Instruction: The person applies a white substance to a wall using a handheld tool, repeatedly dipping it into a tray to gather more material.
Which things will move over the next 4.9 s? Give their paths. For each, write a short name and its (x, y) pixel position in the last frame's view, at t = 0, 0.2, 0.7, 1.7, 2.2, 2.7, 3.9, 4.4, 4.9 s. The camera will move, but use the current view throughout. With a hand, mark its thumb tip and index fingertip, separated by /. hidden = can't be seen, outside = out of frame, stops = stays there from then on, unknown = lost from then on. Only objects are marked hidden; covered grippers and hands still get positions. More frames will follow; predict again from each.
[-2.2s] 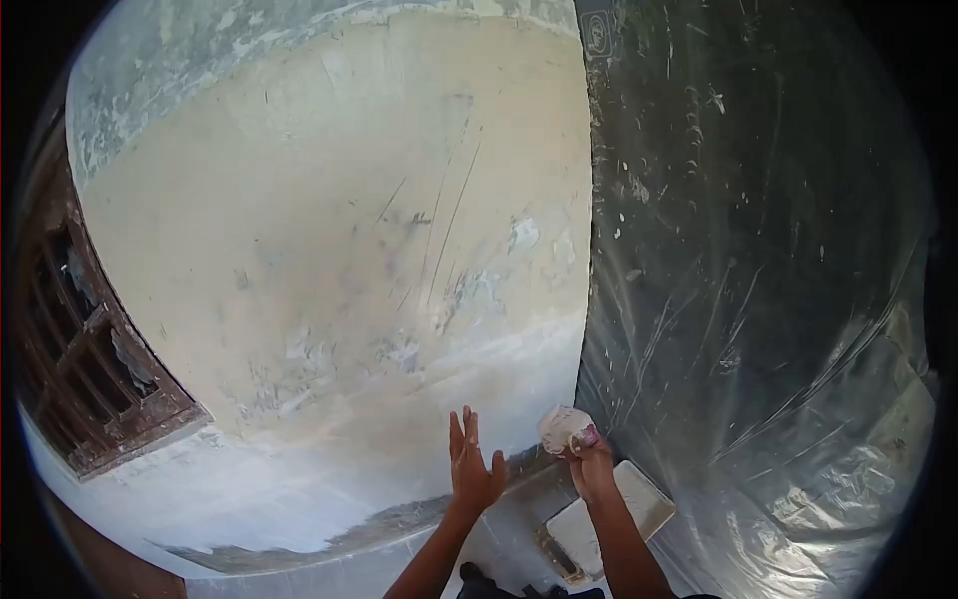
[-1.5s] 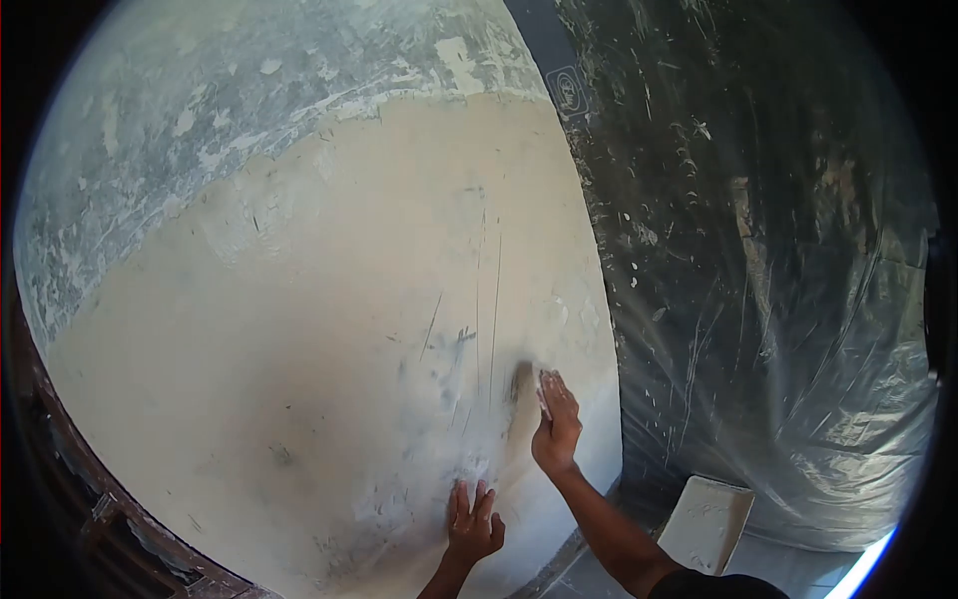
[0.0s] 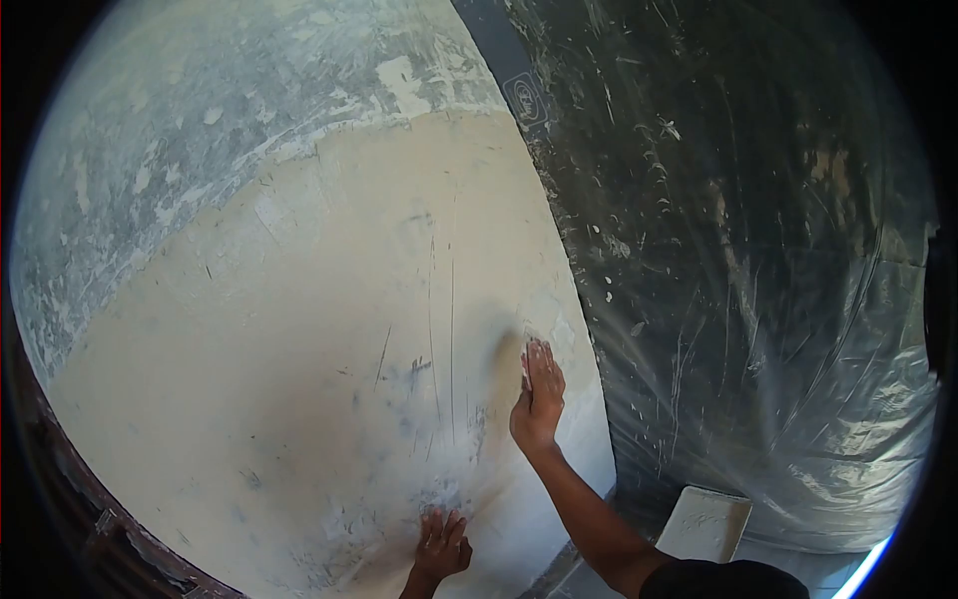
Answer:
small plaster-covered scraper: (531, 356) (469, 433) (499, 376) (522, 434) (546, 570) (705, 572) (692, 573) (704, 566) (711, 557)
left hand: (464, 540)/(461, 520) (463, 544)/(456, 523) (459, 549)/(453, 529) (459, 558)/(443, 533) (517, 565)/(496, 542) (647, 598)/outside (661, 585)/(669, 593) (660, 586)/(669, 592) (659, 568)/(652, 582)
right hand: (522, 381)/(527, 345) (475, 452)/(468, 421) (498, 399)/(498, 367) (520, 451)/(524, 424) (551, 571)/(547, 563) (710, 568)/(709, 565) (699, 575)/(694, 570) (716, 561)/(710, 555) (723, 548)/(716, 545)

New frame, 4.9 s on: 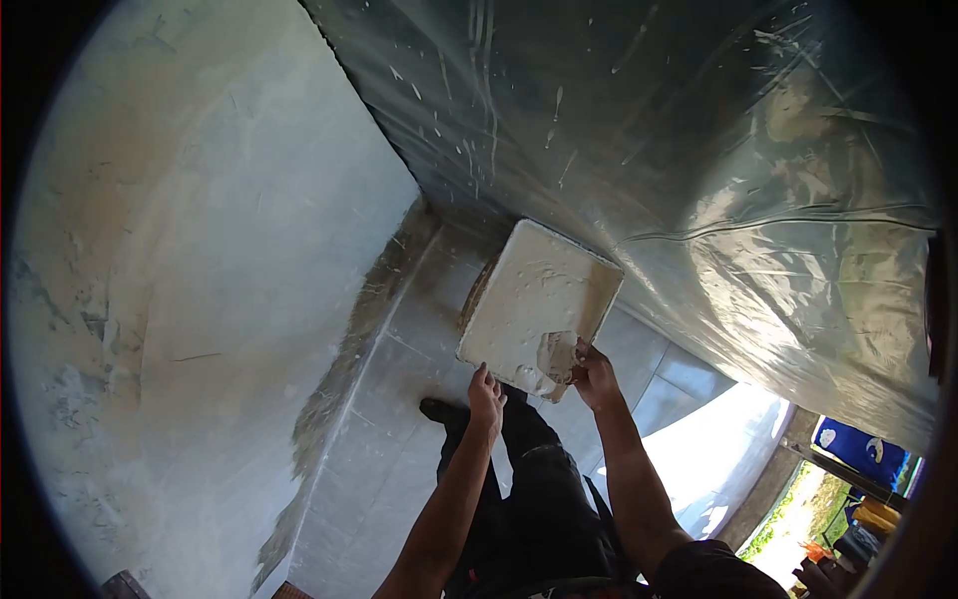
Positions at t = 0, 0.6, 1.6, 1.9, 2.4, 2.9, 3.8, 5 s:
small plaster-covered scraper: (560, 356) (577, 345) (496, 140) hidden hidden hidden hidden (124, 415)
left hand: (481, 361)/(478, 367) (459, 350)/(466, 338) (192, 282)/(250, 178) unknown
right hand: (578, 350)/(569, 336) (594, 347)/(582, 319) (579, 197)/(523, 73) unknown

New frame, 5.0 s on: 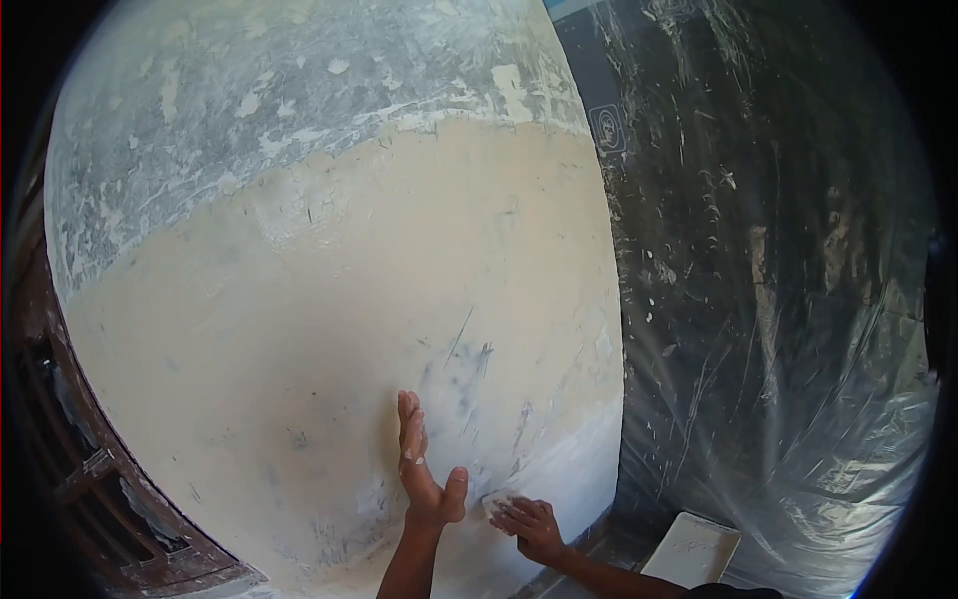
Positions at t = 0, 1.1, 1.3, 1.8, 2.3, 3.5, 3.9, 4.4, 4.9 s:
small plaster-covered scraper: (498, 511) (460, 461) (471, 445) (455, 567) (436, 504) (687, 598) outside outside outside
left hand: (463, 468)/(415, 411) (428, 480)/(383, 427) (415, 488)/(371, 436) unknown
right hand: (518, 526)/(494, 515) (468, 486)/(452, 466) (497, 464)/(476, 452) (477, 566)/(454, 556) (456, 520)/(432, 508) (696, 598)/(691, 590) outside outside/(696, 596) outside/(678, 598)

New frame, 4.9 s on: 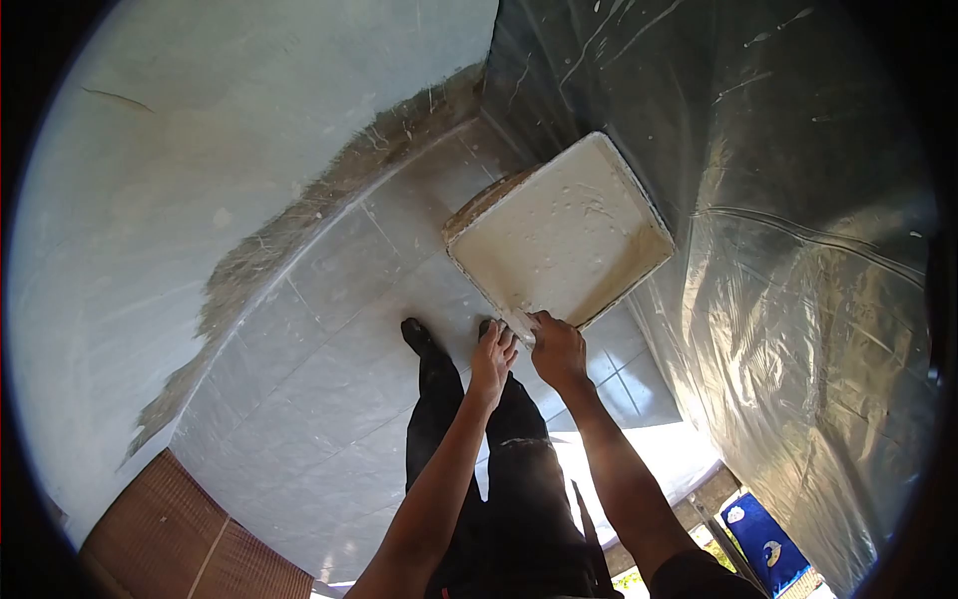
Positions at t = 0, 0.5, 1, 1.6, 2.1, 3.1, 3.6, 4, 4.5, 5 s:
small plaster-covered scraper: (521, 323) (527, 308) (572, 290) (682, 308) (779, 244) hidden hidden hidden hidden hidden
right hand: (543, 328)/(536, 313) (551, 299)/(545, 282) (582, 298)/(580, 276) (699, 335)/(703, 284) (793, 308)/(783, 225) unknown

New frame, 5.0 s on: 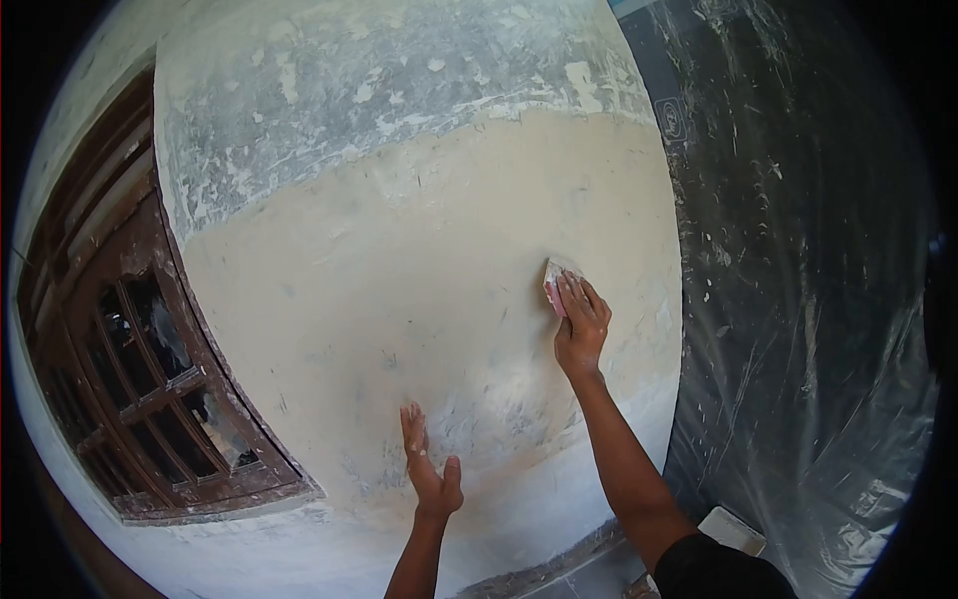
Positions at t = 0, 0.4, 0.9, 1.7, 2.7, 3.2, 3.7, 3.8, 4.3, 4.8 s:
small plaster-covered scraper: (560, 286) (500, 419) (449, 491) (453, 464) (507, 381) (570, 301) (503, 442) (576, 337) (489, 500) (579, 315)
left hand: (452, 454)/(419, 413) (432, 448)/(406, 405) unknown
right hand: (569, 323)/(559, 287) (517, 444)/(502, 420) (459, 505)/(442, 490) (483, 484)/(457, 471) (518, 406)/(507, 380) (576, 339)/(570, 305) (527, 466)/(508, 456) (588, 359)/(579, 335) (507, 510)/(490, 498) (583, 343)/(580, 313)

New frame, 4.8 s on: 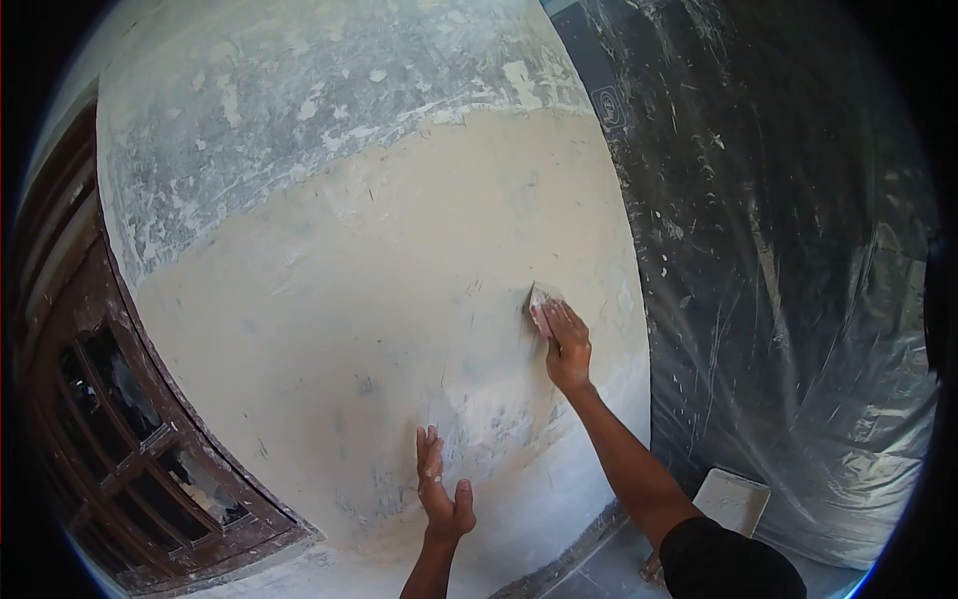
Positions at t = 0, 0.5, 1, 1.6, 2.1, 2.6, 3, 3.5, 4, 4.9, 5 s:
small plaster-covered scraper: (545, 308) (553, 305) (501, 525) (493, 448) (579, 233) (488, 522) (554, 279) (500, 495) (489, 507) (569, 413) (566, 383)
left hand: (463, 478)/(439, 440) (476, 479)/(445, 443) (475, 486)/(444, 451) (451, 482)/(428, 445) (430, 500)/(409, 463) (425, 499)/(406, 461) (427, 498)/(409, 462) (439, 495)/(423, 460) (441, 510)/(428, 477) (471, 518)/(463, 488) (470, 517)/(461, 487)
right hand: (553, 335)/(546, 306) (571, 324)/(560, 301) (523, 516)/(503, 509) (506, 467)/(491, 450) (588, 248)/(583, 225) (516, 517)/(492, 507) (568, 300)/(557, 274) (521, 504)/(497, 496) (499, 526)/(486, 508) (571, 428)/(573, 404) (565, 403)/(572, 377)

